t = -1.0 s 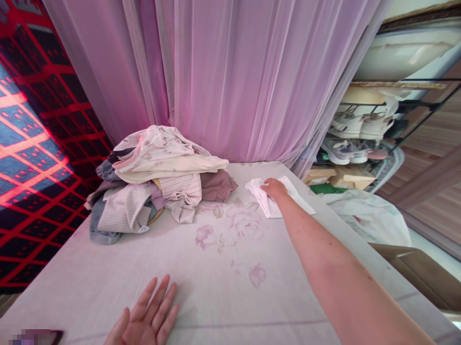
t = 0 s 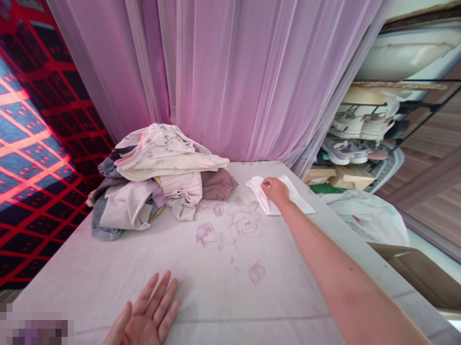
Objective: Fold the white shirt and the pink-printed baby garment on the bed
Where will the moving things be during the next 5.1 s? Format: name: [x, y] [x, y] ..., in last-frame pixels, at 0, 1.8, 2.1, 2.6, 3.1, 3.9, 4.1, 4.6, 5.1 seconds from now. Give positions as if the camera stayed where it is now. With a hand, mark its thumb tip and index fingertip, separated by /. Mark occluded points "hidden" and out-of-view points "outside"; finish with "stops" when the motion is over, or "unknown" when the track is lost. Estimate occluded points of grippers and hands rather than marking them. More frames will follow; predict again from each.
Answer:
right hand: [265, 185]/[263, 185] [264, 183]/[263, 179] [252, 191]/[251, 186] [261, 182]/[259, 180] [260, 193]/[261, 185] [269, 254]/[262, 241] [273, 274]/[263, 261] outside/[273, 330] [294, 309]/[282, 288]

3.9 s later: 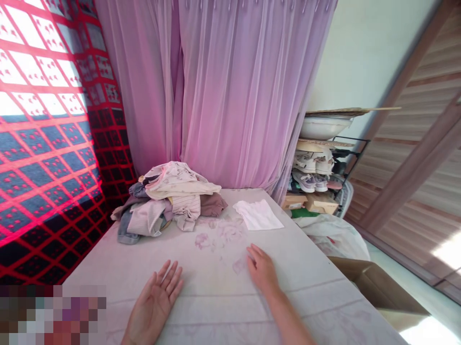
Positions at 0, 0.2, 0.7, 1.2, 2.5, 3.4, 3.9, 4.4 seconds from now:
pink-printed baby garment: [174, 174] [174, 174] [174, 174] [174, 174] [175, 176] [184, 164] [223, 280] [228, 281]
left hand: [154, 275]/[167, 260] [157, 275]/[167, 262] [193, 296]/[195, 285] [202, 315]/[200, 291] [154, 194]/[155, 187] [158, 109]/[163, 114] [217, 247]/[219, 247] [198, 268]/[195, 269]
right hand: [250, 257]/[245, 249] [251, 270]/[245, 263] [262, 311]/[248, 305] [260, 285]/[255, 276] [263, 255]/[259, 250] [262, 254]/[259, 249] [281, 250]/[272, 245] [279, 251]/[272, 246]

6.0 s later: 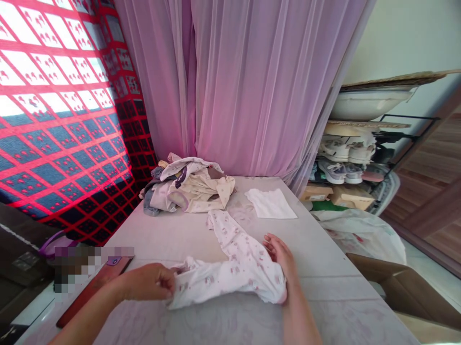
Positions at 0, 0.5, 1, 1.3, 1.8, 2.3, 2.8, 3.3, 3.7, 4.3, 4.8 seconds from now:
pink-printed baby garment: [236, 265] [236, 269] [209, 184] [217, 218] [211, 260] [225, 262] [221, 249] [231, 204] [232, 188] [219, 244] [218, 240]
left hand: [169, 289]/[171, 295] [194, 302]/[200, 258] [155, 171]/[164, 173] [230, 265]/[235, 255] [180, 233]/[181, 231] [196, 269]/[190, 275] [178, 257]/[179, 246] [172, 183]/[174, 171] [142, 147]/[141, 119] [191, 211]/[183, 193] [180, 257]/[179, 258]
right hand: [271, 237]/[269, 235] [245, 233]/[248, 235] [278, 133]/[276, 136] [277, 185]/[275, 186] [253, 256]/[259, 244] [275, 266]/[277, 250] [278, 262]/[275, 259] [306, 175]/[301, 173] [338, 165]/[328, 143] [255, 203]/[252, 193] [271, 261]/[269, 258]

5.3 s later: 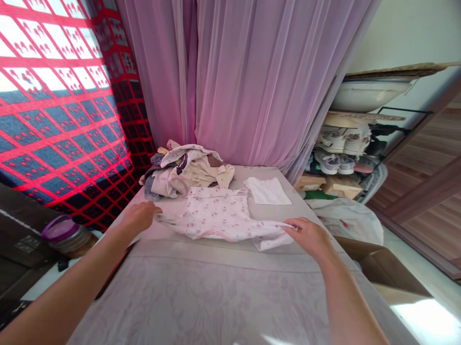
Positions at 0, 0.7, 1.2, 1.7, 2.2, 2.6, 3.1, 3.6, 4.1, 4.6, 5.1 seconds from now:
pink-printed baby garment: [218, 215] [219, 213] [224, 220] [220, 218] [221, 221] [224, 236] [223, 241] [221, 234] [218, 231] stops
left hand: [154, 213]/[161, 213] [207, 232]/[209, 232] [210, 233]/[210, 233] [192, 247]/[196, 240] [196, 250]/[204, 239] [197, 276]/[201, 274] [192, 208]/[194, 201] [198, 187]/[197, 185] [188, 231]/[183, 237] [186, 226]/[189, 221] [206, 218]/[203, 209]
right hand: [283, 226]/[283, 226] [308, 226]/[300, 219] [266, 248]/[256, 244] [251, 229]/[247, 223] [255, 238]/[247, 235] [266, 274]/[270, 287] [246, 198]/[250, 188] [249, 192]/[249, 188] [235, 222]/[235, 214] [229, 222]/[230, 211] [237, 225]/[240, 215]

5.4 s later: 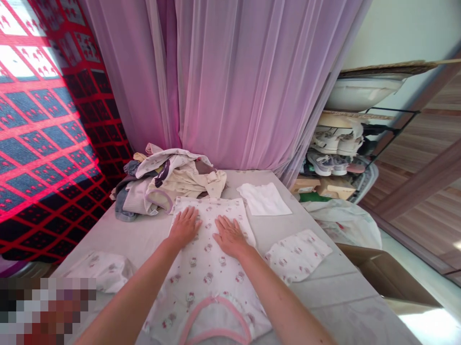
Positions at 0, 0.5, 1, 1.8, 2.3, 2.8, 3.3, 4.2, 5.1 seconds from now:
left hand: [199, 222]/[197, 213] [189, 212]/[184, 202] [197, 225]/[193, 214] [177, 288]/[182, 271] [191, 335]/[194, 310] outside/[202, 328] [197, 344]/[201, 327] outside/[202, 328] outside/[203, 327]
right hand: [213, 234]/[214, 221] [225, 211]/[227, 203] [213, 234]/[215, 221] [287, 275]/[280, 260] [289, 286]/[287, 290] [311, 268]/[315, 258] [320, 245]/[316, 241] [290, 262]/[286, 256] [281, 253]/[278, 255]

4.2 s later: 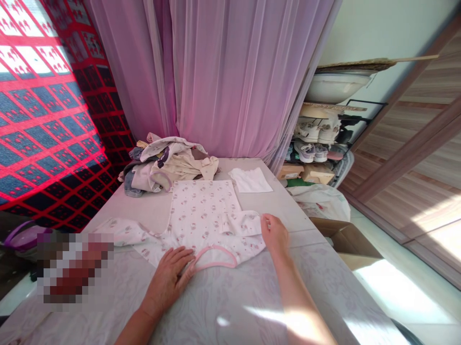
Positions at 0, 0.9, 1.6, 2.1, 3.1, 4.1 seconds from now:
left hand: [194, 267]/[197, 260] [194, 268]/[197, 259] [194, 270]/[197, 260] [194, 269]/[197, 259] [194, 270]/[197, 259] [166, 250]/[169, 241]
right hand: [263, 219]/[262, 217] [259, 216]/[257, 218] [265, 218]/[268, 222] [240, 235]/[237, 228] [246, 218]/[248, 221] [188, 253]/[185, 238]

